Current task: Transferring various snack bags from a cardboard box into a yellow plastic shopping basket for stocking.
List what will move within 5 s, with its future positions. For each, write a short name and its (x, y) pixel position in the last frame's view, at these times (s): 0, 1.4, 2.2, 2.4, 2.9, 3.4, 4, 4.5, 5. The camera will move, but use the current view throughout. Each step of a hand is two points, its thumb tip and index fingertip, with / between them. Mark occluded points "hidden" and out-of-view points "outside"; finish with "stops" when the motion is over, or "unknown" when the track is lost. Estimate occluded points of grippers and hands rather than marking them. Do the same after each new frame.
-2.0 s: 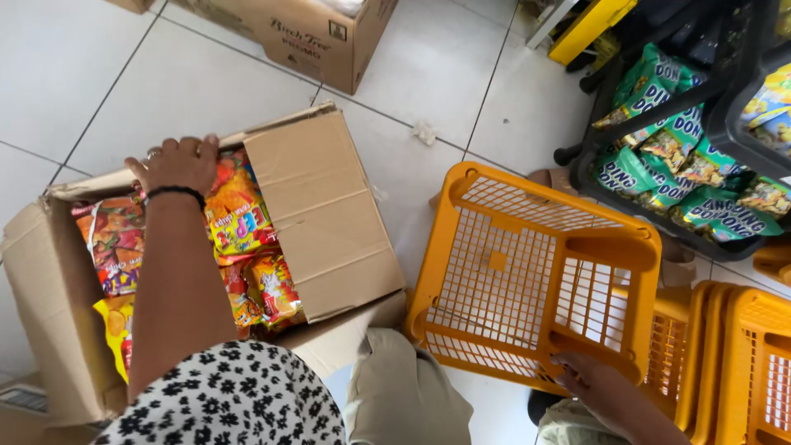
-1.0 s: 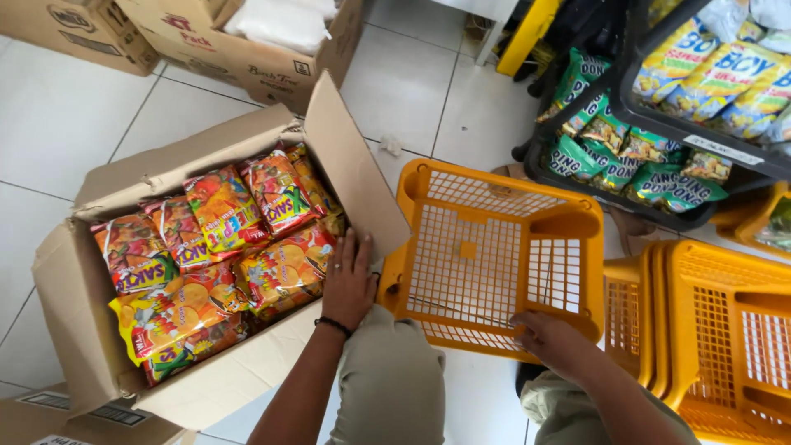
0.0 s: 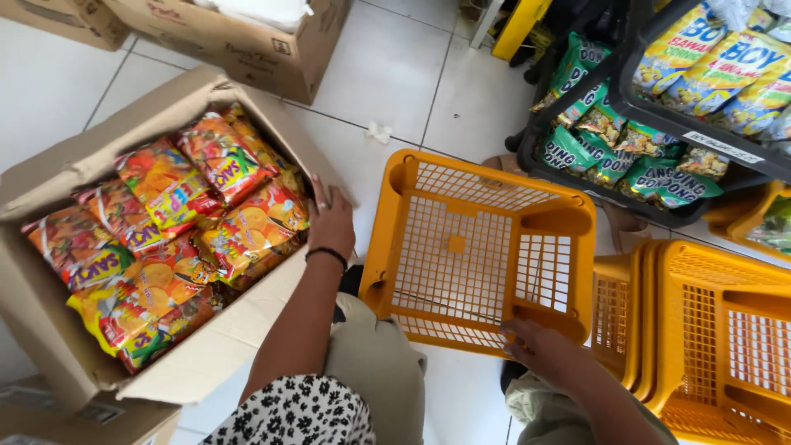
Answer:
open cardboard snack box: (171, 241) (201, 254) stops
yellow plastic basket: (482, 253) (502, 270) stops
yellow W.L. corn chips bag: (138, 293) (152, 307) (478, 291) (545, 314) (519, 296) (569, 290) (610, 303) (682, 314) (578, 251)
yellow W.L. corn chips bag: (253, 229) (253, 229) (253, 229) (253, 229) (253, 229) (243, 234) (371, 226) (553, 238) (498, 215)
left hand: (342, 213)/(341, 182) (174, 289)/(187, 285) (416, 269)/(425, 238) (461, 282)/(457, 246) (308, 225)/(312, 223) (246, 237)/(263, 229) (353, 240)/(349, 227) (525, 240)/(523, 191) (492, 213)/(492, 200)
right hand: (507, 349)/(504, 330) (466, 341)/(461, 325) (475, 292)/(469, 249) (475, 292)/(474, 254) (462, 286)/(464, 250) (494, 272)/(504, 237) (515, 278)/(524, 234) (556, 279)/(544, 236) (512, 260)/(527, 233)

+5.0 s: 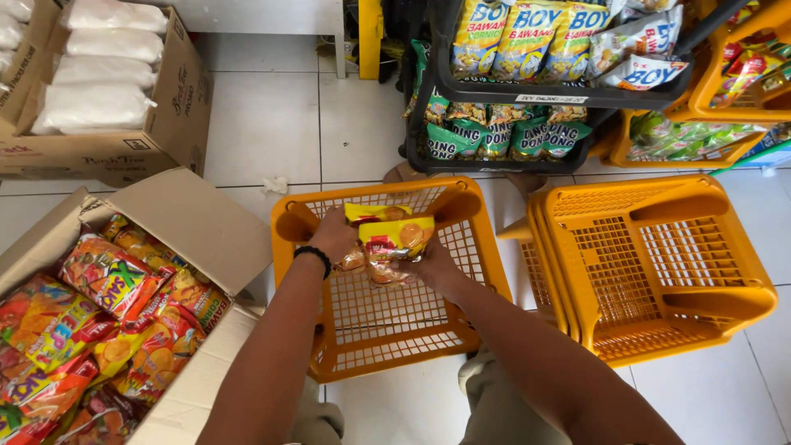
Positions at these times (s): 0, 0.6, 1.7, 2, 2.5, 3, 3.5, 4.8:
yellow W.L. corn chips bag: (395, 246) (396, 231) (396, 229) (403, 241) (361, 253) (363, 255) (361, 245) (371, 250)
yellow W.L. corn chips bag: (358, 231) (348, 230) (342, 241) (343, 240) (338, 212) stops
left hand: (367, 228)/(366, 217) (339, 228)/(339, 220) (350, 278)/(334, 264) (339, 274)/(329, 264) (339, 261)/(329, 242) (333, 244)/(331, 236) (334, 237)/(337, 225) (362, 267)/(341, 250)
right hand: (395, 266)/(405, 236) (397, 251)/(396, 241) (405, 254)/(413, 240) (415, 262)/(415, 256) (373, 285)/(372, 277) (378, 282)/(381, 280) (371, 278)/(376, 258) (377, 285)/(384, 256)

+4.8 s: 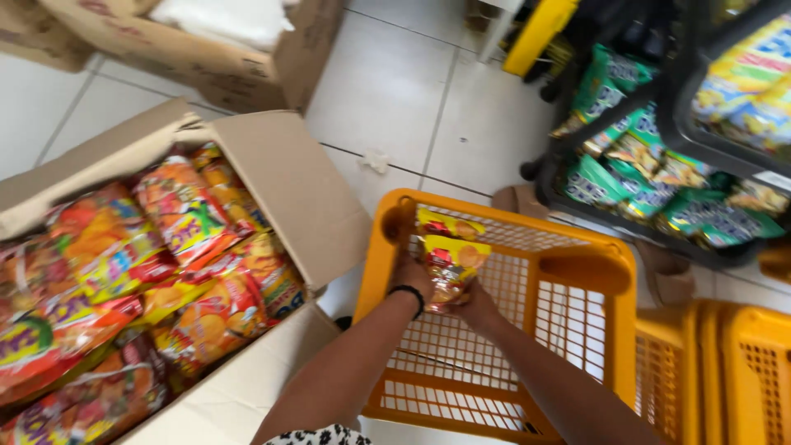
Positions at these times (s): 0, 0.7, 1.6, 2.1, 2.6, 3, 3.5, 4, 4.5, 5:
yellow plastic basket: (494, 319) (460, 349) (486, 306) (454, 324) (463, 310) stops
yellow W.L. corn chips bag: (451, 272) (408, 282) stops
yellow W.L. corn chips bag: (210, 315) (210, 315) (210, 315) (210, 315) (210, 315) (210, 315) (210, 315) (206, 337) (206, 332) (333, 359)
left hand: (425, 280)/(409, 254) (393, 258)/(389, 242) (334, 216)/(333, 205) (267, 258)/(264, 256) outside outside (202, 356)/(162, 325) (170, 360)/(170, 344) (196, 354)/(185, 324) (327, 385)/(353, 363)
right hand: (442, 307)/(456, 278) outside/(397, 425) (418, 421)/(391, 381) (276, 423)/(260, 404) (260, 398)/(256, 384) (350, 425)/(344, 406) (397, 417)/(392, 403) (403, 400)/(398, 390) (393, 439)/(388, 426) (400, 434)/(413, 356)

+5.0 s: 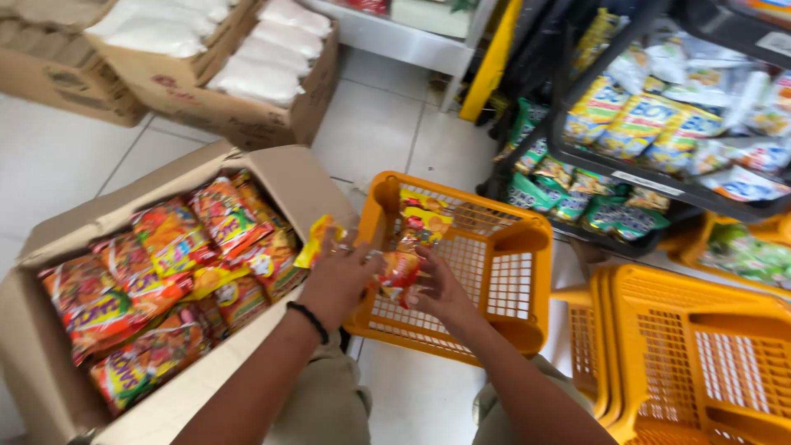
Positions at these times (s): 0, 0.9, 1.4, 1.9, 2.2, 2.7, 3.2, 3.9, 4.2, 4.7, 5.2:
yellow W.L. corn chips bag: (365, 257) (471, 269) (465, 272) (440, 278) (437, 281) (424, 279) (420, 282) (418, 282) (421, 284) (417, 295) (379, 298)
yellow W.L. corn chips bag: hidden hidden hidden hidden hidden hidden (135, 370) (171, 349) (172, 349) (172, 344) (140, 339)
orange Sakto corn chips bag: (148, 362) (148, 362) (148, 362) (148, 362) (148, 362) (145, 352) (212, 313) (237, 309) stops
left hand: (360, 273)/(377, 259) (471, 242)/(462, 234) (464, 235)/(448, 244) (435, 235)/(415, 230) (335, 278)/(328, 278) (160, 357)/(102, 374) (210, 326)/(197, 306) (149, 357)/(127, 345) (133, 358)/(117, 344) (144, 363)/(143, 341) (134, 361)/(140, 339)
right hand: (407, 296)/(415, 255) (502, 267)/(489, 253) (480, 264)/(469, 241) (457, 258)/(448, 249) (456, 261)/(446, 253) (442, 264)/(435, 257) (435, 268)/(431, 260) (434, 271)/(433, 261) (434, 276)/(436, 263) (427, 288)/(433, 271) (390, 295)/(399, 273)

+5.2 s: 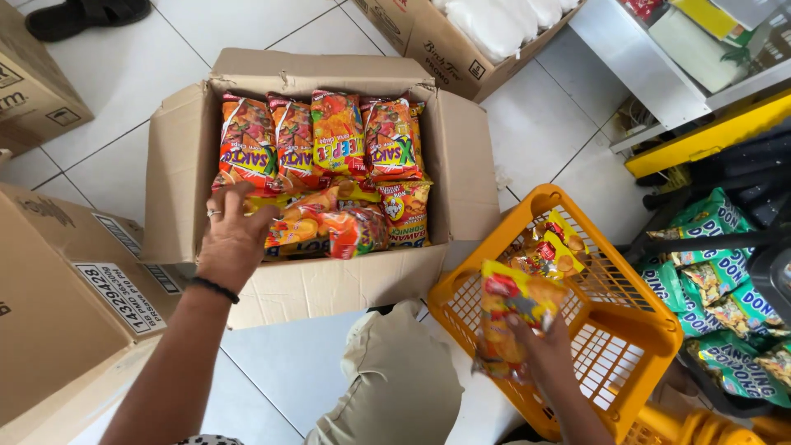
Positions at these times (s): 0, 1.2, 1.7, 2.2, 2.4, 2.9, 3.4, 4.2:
yellow W.L. corn chips bag: (514, 321) (364, 191) (592, 308) (603, 352) (595, 344) (560, 331) (538, 315) (527, 305)
yellow W.L. corn chips bag: (294, 222) (328, 168) (497, 255) (521, 305) (513, 305) (521, 292) (534, 294) (527, 293)
left hand: (263, 231)/(278, 216) (299, 211)/(307, 153) (512, 284)/(502, 248) (526, 325)/(524, 310) (507, 313)/(509, 299) (517, 292)/(517, 277) (533, 283)/(513, 273) (499, 269)/(493, 279)
right hand: (512, 320)/(525, 302) (395, 191)/(393, 165) (578, 269)/(536, 258) (574, 338)/(545, 339) (565, 344)/(556, 339) (536, 343)/(527, 336) (506, 325)/(506, 317) (555, 292)/(527, 277)

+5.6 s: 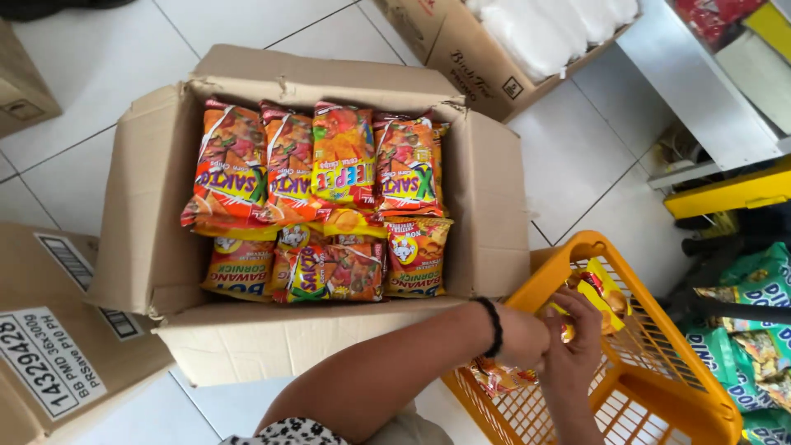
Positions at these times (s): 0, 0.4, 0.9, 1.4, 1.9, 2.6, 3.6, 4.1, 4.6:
yellow W.L. corn chips bag: hidden hidden hidden hidden hidden hidden (406, 123) (454, 227) (468, 250)
orange Sakto corn chips bag: (289, 164) (289, 164) (268, 147) (265, 155) (180, 226) (174, 263) stops
colorful Teepee corn chips bag: (342, 155) (342, 155) (326, 150) (327, 155) (254, 235) (285, 212) stops
orange Sakto corn chips bag: (407, 164) (407, 164) (407, 164) (407, 164) (407, 164) (389, 163) (348, 228) stops
left hand: (538, 365)/(528, 357) (393, 267)/(391, 256) (318, 220)/(307, 164) (305, 209)/(324, 171) (233, 298)/(245, 250) (364, 200)/(365, 169) (409, 169)/(411, 167) (459, 196)/(455, 180) (497, 250)/(488, 215)
right hand: (548, 313)/(559, 298) (402, 286)/(399, 272) (383, 285)/(386, 259) (399, 271)/(407, 245) (400, 269)/(405, 247) (401, 225)/(402, 195) (408, 264)/(423, 242) (399, 271)/(425, 225) (457, 294)/(461, 271)

